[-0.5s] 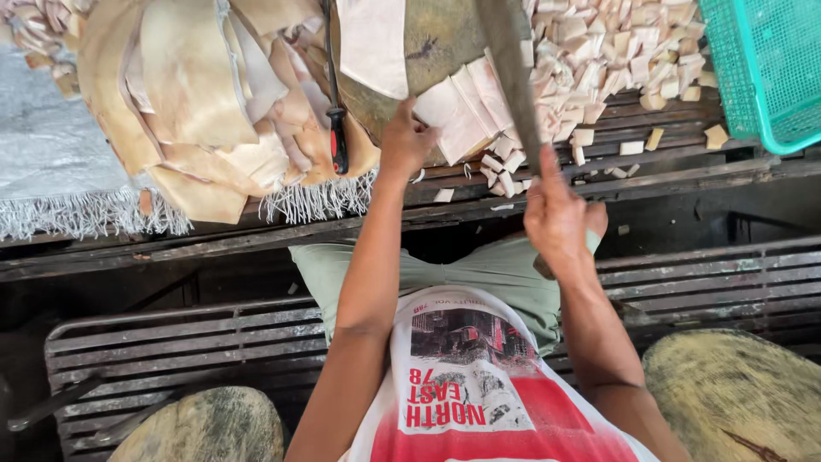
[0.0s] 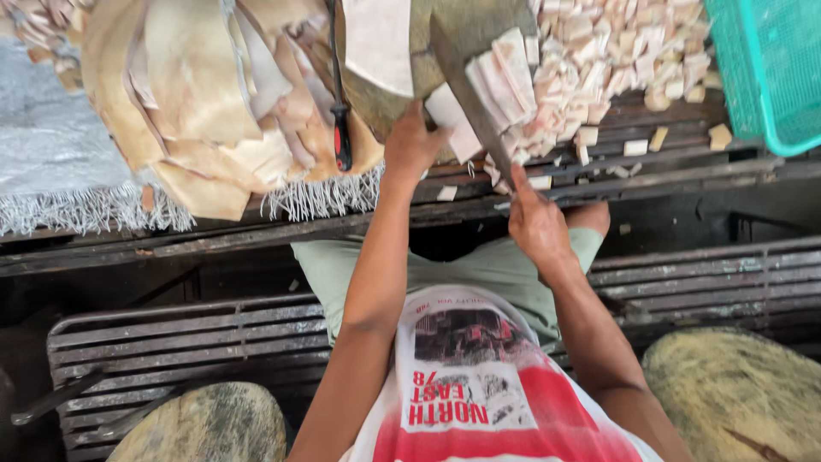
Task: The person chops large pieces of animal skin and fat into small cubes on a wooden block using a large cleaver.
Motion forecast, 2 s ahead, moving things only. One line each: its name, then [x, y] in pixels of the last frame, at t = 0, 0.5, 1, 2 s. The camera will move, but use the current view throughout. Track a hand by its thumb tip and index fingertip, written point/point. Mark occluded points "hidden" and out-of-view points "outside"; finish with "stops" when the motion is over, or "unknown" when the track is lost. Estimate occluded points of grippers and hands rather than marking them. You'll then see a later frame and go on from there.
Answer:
large cleaver with wooden handle: [477, 115] [601, 121] [588, 131] [545, 145]
bunch of pale skin strips: [494, 87] [513, 91] [502, 105] [416, 5]
left hand: [450, 131]/[424, 103] [465, 121]/[519, 61] [476, 114]/[503, 86] [382, 3]/[349, 8]
right hand: [516, 206]/[516, 165] [584, 189]/[614, 154] [574, 198]/[603, 166] [539, 200]/[562, 165]

